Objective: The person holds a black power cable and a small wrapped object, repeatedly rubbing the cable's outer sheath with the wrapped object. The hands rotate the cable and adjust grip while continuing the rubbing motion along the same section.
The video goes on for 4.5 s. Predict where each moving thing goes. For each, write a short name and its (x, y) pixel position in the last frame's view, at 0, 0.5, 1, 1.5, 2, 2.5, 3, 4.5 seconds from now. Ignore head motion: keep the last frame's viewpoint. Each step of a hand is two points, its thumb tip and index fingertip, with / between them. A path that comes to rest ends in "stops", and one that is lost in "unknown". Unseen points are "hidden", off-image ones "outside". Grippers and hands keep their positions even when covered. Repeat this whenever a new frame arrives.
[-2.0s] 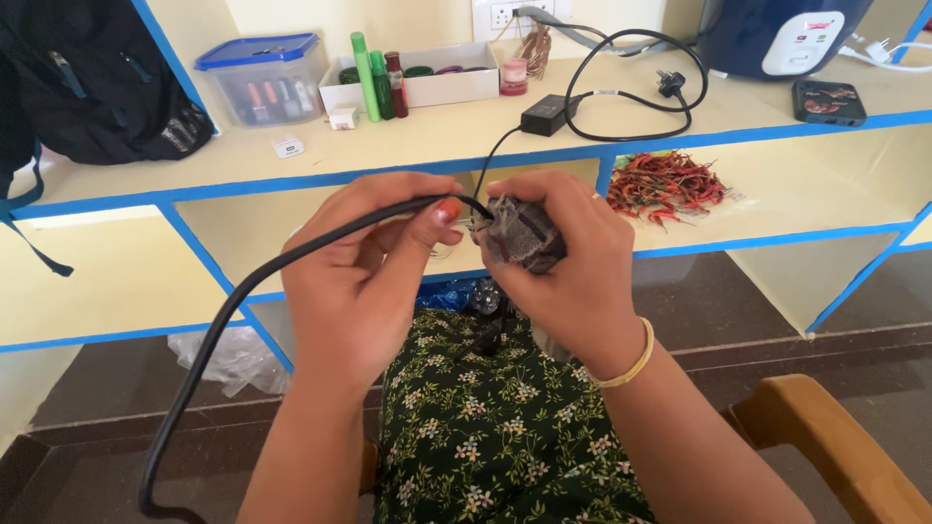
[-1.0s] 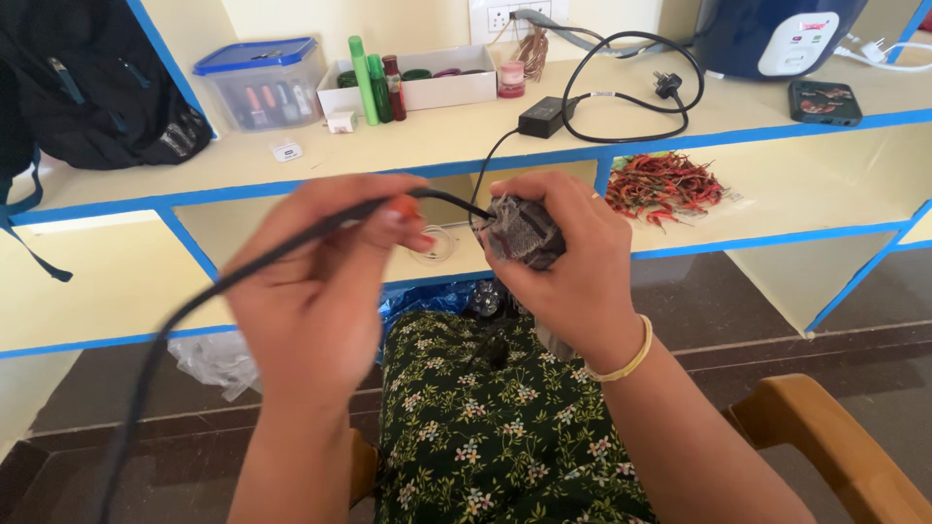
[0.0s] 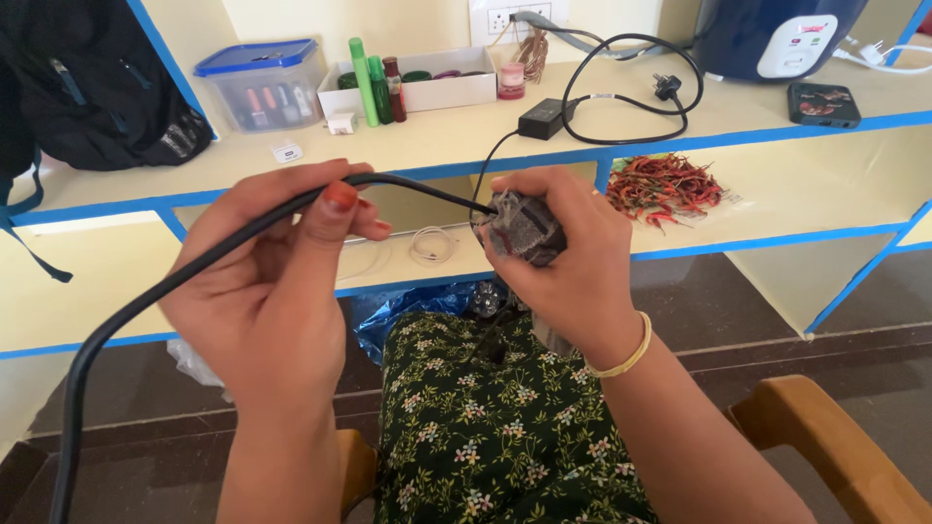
black power cable: (248, 233) (260, 234) (285, 246) (313, 253) (312, 255) (333, 269) (329, 267) (283, 225)
left hand: (351, 194)/(342, 176) (366, 195)/(361, 176) (390, 203)/(389, 183) (420, 214)/(412, 186) (419, 220)/(415, 191) (436, 230)/(441, 207) (435, 228)/(439, 204) (400, 207)/(403, 187)

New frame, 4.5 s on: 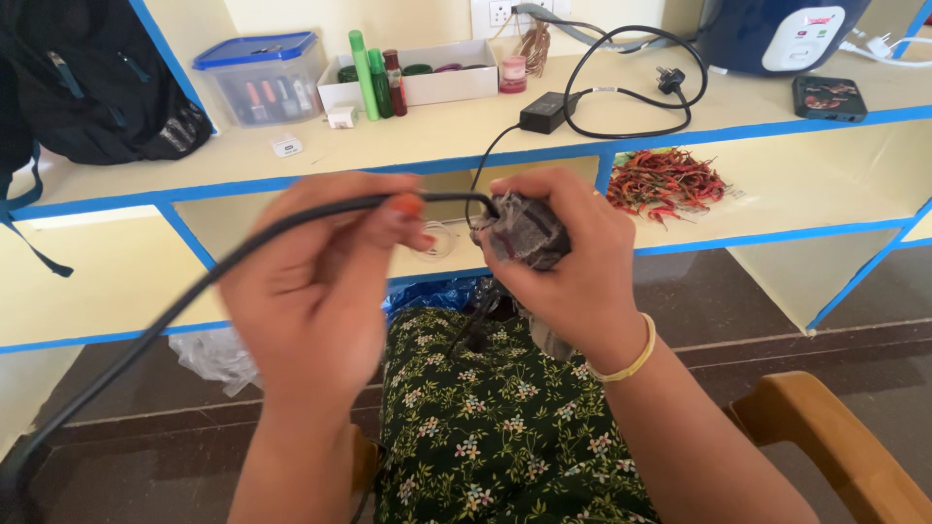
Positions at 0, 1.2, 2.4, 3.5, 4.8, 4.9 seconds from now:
black power cable: (284, 224) (258, 211) (213, 198) (233, 205) (295, 236) (302, 239)
grey checked cloth: (526, 233) (522, 227) (519, 234) (507, 243) stops
left hand: (400, 206)/(403, 186) (376, 195)/(372, 168) (314, 181)/(312, 165) (337, 186)/(331, 162) (417, 208)/(421, 193) (427, 210)/(431, 198)
right hand: (485, 234)/(506, 189) (480, 234)/(503, 187) (479, 239)/(496, 193) (468, 250)/(484, 205) stops

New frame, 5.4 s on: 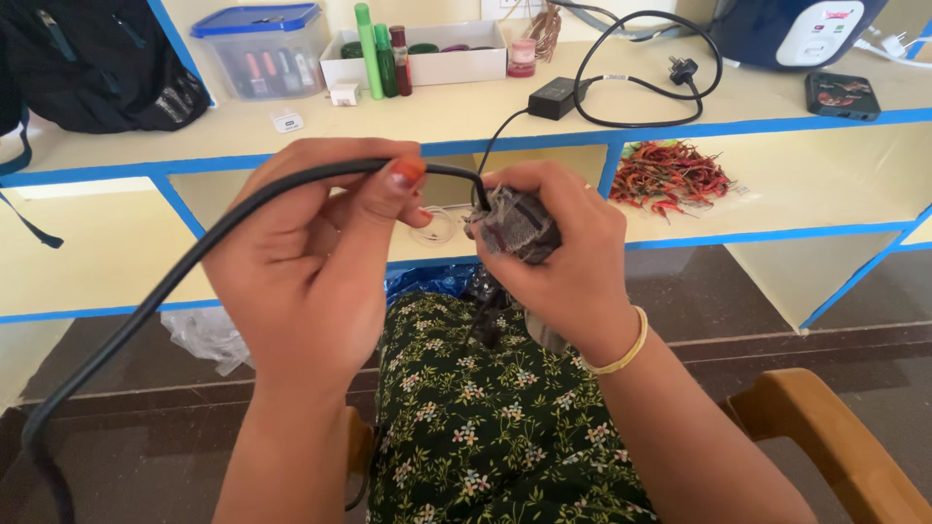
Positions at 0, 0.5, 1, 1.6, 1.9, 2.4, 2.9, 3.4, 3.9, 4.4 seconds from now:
black power cable: (269, 191) (300, 218) (238, 176) (274, 189) (279, 192) (279, 195) (248, 193) (246, 207) (290, 217) (279, 212)
grey checked cloth: (517, 226) (520, 222) (514, 227) (516, 223) (513, 225) (524, 219) (531, 218) stops
left hand: (408, 173)/(408, 154) (445, 176)/(447, 175) (381, 152)/(382, 136) (425, 170)/(426, 157) (428, 173)/(428, 154) (424, 165)/(420, 146) (387, 163)/(377, 142) (387, 163)/(378, 146) (431, 178)/(421, 158) (419, 177)/(415, 167)
right hand: (476, 231)/(498, 183) (478, 226)/(500, 180) (472, 235)/(490, 186) (474, 230)/(493, 182) (474, 231)/(491, 182) (482, 226)/(503, 176) (492, 224)/(511, 174) stops

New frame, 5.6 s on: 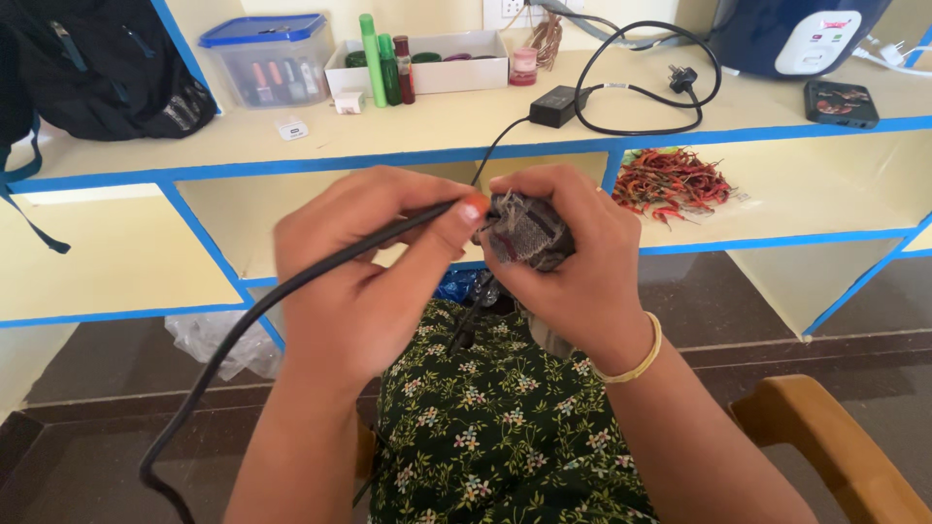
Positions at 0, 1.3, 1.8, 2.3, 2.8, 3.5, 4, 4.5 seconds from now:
black power cable: (320, 268) (272, 180) (265, 176) (250, 167) (258, 161) (265, 161) (273, 170) (283, 179)
grey checked cloth: (530, 231) (525, 232) (520, 234) (514, 240) (503, 249) (500, 251) (504, 250) (509, 245)
left hand: (464, 210)/(459, 192) (428, 181)/(427, 173) (424, 183)/(418, 170) (406, 174)/(398, 165) (414, 173)/(416, 174) (419, 177)/(417, 179) (425, 183)/(425, 177) (438, 189)/(440, 183)
right hand: (487, 237)/(507, 186) (485, 239)/(505, 190) (482, 238)/(499, 190) (476, 246)/(493, 200) (470, 257)/(484, 209) (467, 260)/(484, 212) (471, 257)/(481, 207) (474, 253)/(488, 203)

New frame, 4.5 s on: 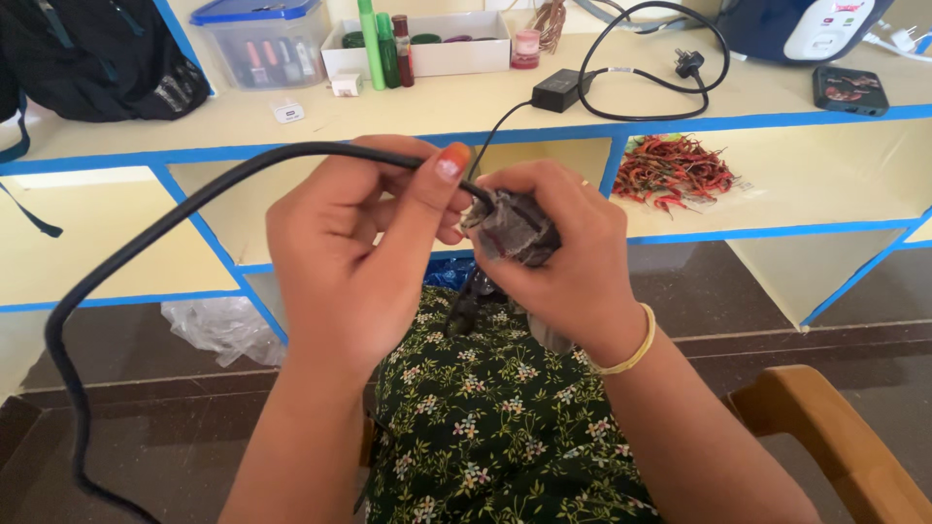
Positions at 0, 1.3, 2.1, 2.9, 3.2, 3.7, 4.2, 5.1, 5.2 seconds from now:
black power cable: (277, 154) (266, 157) (291, 184) (307, 205) (309, 207) (299, 200) (261, 162) (285, 170) (287, 168)
left hand: (442, 167)/(444, 161) (412, 151)/(408, 145) (456, 173)/(457, 171) (480, 181)/(475, 184) (484, 182)/(479, 185) (470, 180)/(465, 180) (401, 149)/(406, 143) (433, 158)/(433, 157) (433, 157)/(433, 159)

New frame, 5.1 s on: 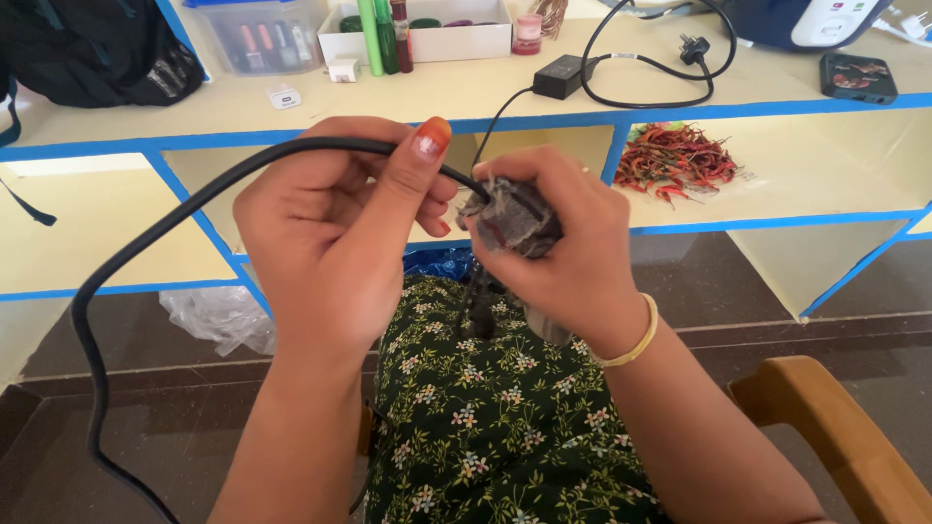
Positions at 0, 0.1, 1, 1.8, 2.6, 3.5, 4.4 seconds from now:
black power cable: (277, 151) (279, 150) (294, 160) (301, 182) (277, 154) (306, 171) (321, 194)
grey checked cloth: (514, 218) (506, 225) (526, 215) (528, 208) (523, 211) (530, 210) (534, 212)
left hand: (432, 139)/(431, 140) (431, 139)/(431, 142) (444, 149)/(448, 152) (463, 158)/(462, 161) (421, 141)/(425, 143) (465, 161)/(462, 163) (493, 178)/(489, 185)
right hand: (477, 226)/(493, 175) (467, 234)/(483, 183) (487, 220)/(503, 170) (485, 214)/(506, 156) (485, 219)/(503, 167) (493, 218)/(511, 166) (495, 218)/(515, 168)

